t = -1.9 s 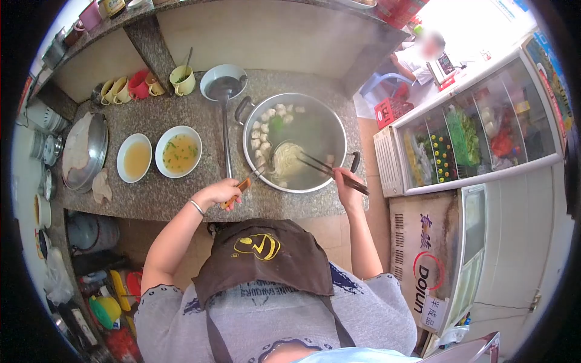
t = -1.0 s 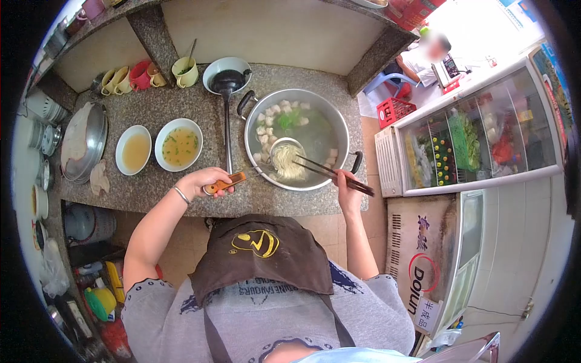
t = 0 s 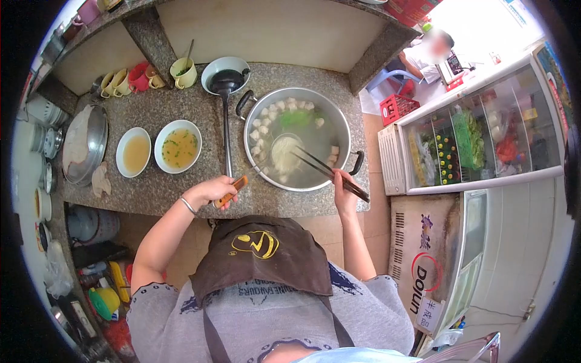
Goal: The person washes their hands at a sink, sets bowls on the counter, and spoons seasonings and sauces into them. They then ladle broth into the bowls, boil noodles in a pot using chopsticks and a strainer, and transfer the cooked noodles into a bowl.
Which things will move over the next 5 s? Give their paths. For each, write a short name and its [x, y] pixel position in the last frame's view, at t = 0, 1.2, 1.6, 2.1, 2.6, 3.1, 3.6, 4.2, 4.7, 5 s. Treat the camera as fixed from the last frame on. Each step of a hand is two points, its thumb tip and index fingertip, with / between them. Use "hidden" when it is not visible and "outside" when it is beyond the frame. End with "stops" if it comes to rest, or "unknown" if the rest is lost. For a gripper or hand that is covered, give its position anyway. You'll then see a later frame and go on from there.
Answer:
wire strainer with wooden handle: [271, 158] [275, 140] [274, 136] [277, 143] [153, 163] [134, 166] [129, 164] [188, 139] [226, 128] [242, 126]
pair of long dark chopsticks: [331, 173] [339, 165] [360, 162] [366, 157] [255, 156] [211, 170] [216, 173] [287, 150] [340, 163] [289, 156]
large portion of noodles: [285, 154] [286, 127] [293, 118] [300, 126] [186, 129] [176, 146] stops
left hand: [236, 191]/[237, 193] [263, 199]/[266, 196] [241, 204]/[246, 196] [238, 212]/[244, 206] [154, 258]/[152, 240] [141, 242]/[134, 227] [131, 248]/[122, 231] [177, 252]/[169, 234] [217, 245]/[206, 226] [230, 243]/[218, 224]
right hand: [337, 174]/[335, 172] [362, 183]/[356, 178] [388, 186]/[383, 180] [394, 184]/[390, 177] [300, 164]/[293, 160] [228, 167]/[224, 165] [234, 175]/[232, 171] [289, 149]/[288, 148] [341, 159]/[338, 159] [289, 158]/[286, 155]

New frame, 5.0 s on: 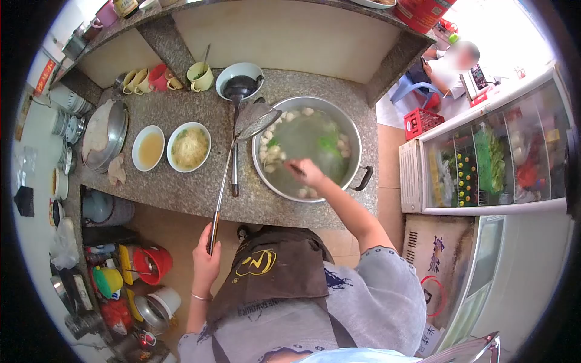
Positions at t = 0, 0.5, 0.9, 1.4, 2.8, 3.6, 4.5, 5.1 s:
wire strainer with wooden handle: [241, 134] [259, 147] [266, 139] [275, 134] [286, 157] [293, 162] [271, 158] [270, 158]
pair of long dark chopsticks: [292, 166] [342, 178] [351, 156] [346, 148] [367, 161] [374, 157] [348, 174] [365, 163]
small clump of noodles: hidden hidden hidden hidden [298, 145] [302, 154] [278, 144] [274, 142]
left hand: [218, 244]/[209, 225] [229, 241]/[223, 222] [235, 231]/[230, 212] [248, 215]/[244, 197] [263, 207]/[264, 204] [266, 214]/[268, 212] [255, 219]/[255, 209] [244, 232]/[247, 224]
right hand: [292, 168]/[290, 165] [342, 172]/[340, 172] [351, 157]/[349, 155] [347, 146]/[346, 145] [372, 158]/[371, 158] [386, 156]/[379, 154] [358, 169]/[354, 169] [384, 164]/[377, 162]

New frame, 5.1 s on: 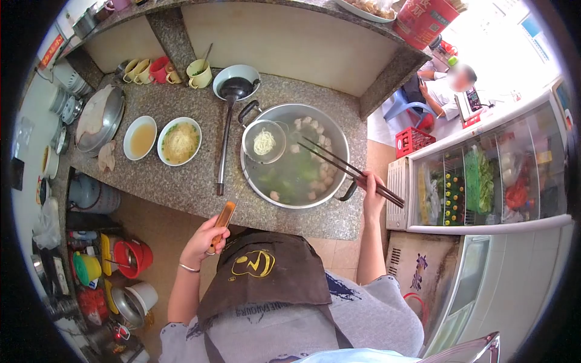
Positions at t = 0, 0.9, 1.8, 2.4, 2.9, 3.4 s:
wire strainer with wooden handle: [257, 158] [256, 157] [278, 150] [275, 154] [159, 147] [144, 154]
pair of long dark chopsticks: [351, 172] [328, 143] [362, 153] [356, 159] [336, 151] [241, 150]
small clump of noodles: [263, 142] [261, 142] [285, 137] [282, 138] [162, 129] [160, 152]
left hand: [225, 229]/[228, 221] [227, 230]/[228, 220] [254, 199]/[256, 195] [241, 228]/[245, 215] [169, 243]/[161, 223] [157, 235]/[146, 217]
right hand: [370, 174]/[364, 171] [329, 142]/[329, 141] [372, 153]/[367, 150] [371, 162]/[366, 158] [358, 153]/[353, 150] [265, 144]/[259, 144]

